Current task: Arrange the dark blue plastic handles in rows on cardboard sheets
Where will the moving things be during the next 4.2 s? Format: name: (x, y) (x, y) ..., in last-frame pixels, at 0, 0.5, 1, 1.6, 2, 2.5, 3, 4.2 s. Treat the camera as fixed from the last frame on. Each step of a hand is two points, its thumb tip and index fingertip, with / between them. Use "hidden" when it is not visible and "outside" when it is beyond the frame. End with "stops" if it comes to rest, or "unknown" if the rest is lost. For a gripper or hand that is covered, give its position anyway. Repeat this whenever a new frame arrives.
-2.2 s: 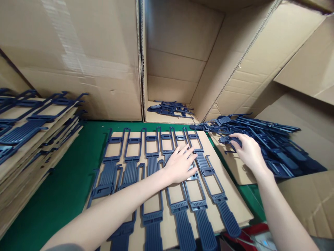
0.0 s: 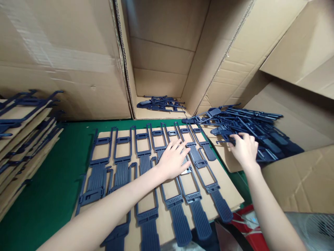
dark blue plastic handle: (233, 139) (233, 132) (208, 162) (202, 167) (210, 164) (233, 185) (227, 186) (229, 214)
left hand: (191, 162)/(190, 150) (191, 162)/(190, 150) (191, 161)/(189, 147) (188, 160)/(190, 149) (189, 160)/(193, 150) (191, 163)/(197, 159) stops
right hand: (232, 142)/(231, 137) (234, 130)/(232, 130) (203, 154)/(202, 153) (197, 171)/(191, 162) (208, 173)/(206, 163) (219, 178)/(218, 170) (217, 175)/(213, 170) (220, 222)/(212, 218)

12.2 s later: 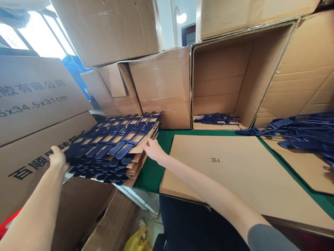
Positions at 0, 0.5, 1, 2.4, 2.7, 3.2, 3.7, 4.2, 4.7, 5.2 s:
cardboard sheet with rows of blue handles: (115, 136) (144, 122) stops
cardboard sheet marked FSC: (227, 169) (227, 169) (214, 164) (219, 161) stops
dark blue plastic handle: (248, 131) (248, 131) (248, 131) (264, 112) (262, 103) (221, 112) (226, 110) (224, 130) stops
right hand: (141, 147)/(143, 147) (206, 137)/(203, 138) (222, 141)/(219, 142) (268, 119)/(266, 111) (264, 109)/(262, 102) (213, 118)/(212, 115) (210, 116)/(214, 111) (182, 146)/(184, 147) (193, 137)/(190, 133) (198, 141)/(194, 138)

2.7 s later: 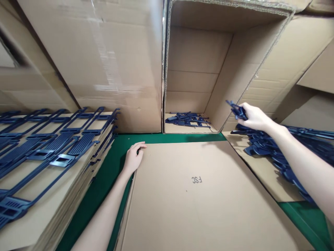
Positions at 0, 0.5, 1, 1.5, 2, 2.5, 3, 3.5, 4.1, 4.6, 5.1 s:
dark blue plastic handle: (239, 112) (198, 117) (203, 115) (200, 139) stops
dark blue plastic handle: hidden hidden hidden (165, 164) (167, 158) (168, 161) (148, 171) stops
dark blue plastic handle: hidden hidden hidden (173, 129) (173, 129) (173, 129) (173, 129) (174, 129) (179, 133) (182, 132) (164, 160)
left hand: (140, 151)/(146, 148) (140, 150)/(147, 148) (141, 150)/(148, 148) (142, 151)/(149, 148) (142, 150)/(149, 148) (141, 149)/(145, 142) (147, 150)/(145, 141) (146, 149)/(146, 143) (144, 148)/(146, 144) (148, 151)/(149, 146) (149, 151)/(150, 147)
right hand: (239, 118)/(237, 110) (188, 123)/(187, 118) (185, 121)/(189, 114) (150, 175)/(154, 173) (167, 153)/(163, 147) (172, 155)/(166, 151) (155, 171)/(152, 170) (184, 140)/(175, 131) (182, 139)/(178, 134) (183, 135)/(180, 133) (163, 145)/(168, 150)

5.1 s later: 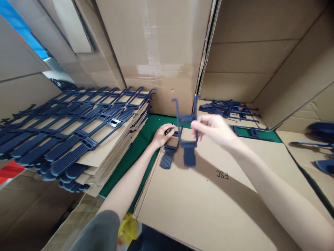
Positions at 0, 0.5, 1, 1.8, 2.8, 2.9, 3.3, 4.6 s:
dark blue plastic handle: (239, 131) (239, 131) (239, 131) (239, 131) (239, 131) (239, 131) (239, 131) (212, 121)
dark blue plastic handle: (188, 139) (177, 178) (179, 183) (177, 200) (155, 197) stops
right hand: (190, 125)/(194, 132) (179, 157)/(187, 161) (174, 159)/(162, 160) (178, 171)/(167, 174) (172, 170)/(167, 171) (171, 171)/(167, 171) (185, 145)/(179, 143) (215, 129)/(208, 112)

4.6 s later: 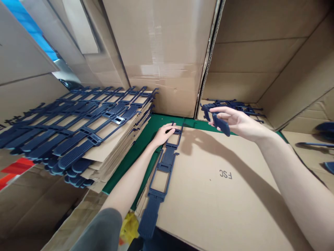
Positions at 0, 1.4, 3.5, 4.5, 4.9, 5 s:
dark blue plastic handle: (215, 119) (208, 157) (187, 148) stops
dark blue plastic handle: hidden hidden hidden (234, 113) (230, 112) (221, 118)
right hand: (218, 127)/(211, 111) (196, 148)/(205, 153) (216, 129)/(200, 134) (244, 122)/(244, 116) (243, 114)/(239, 116) (251, 104)/(244, 107)

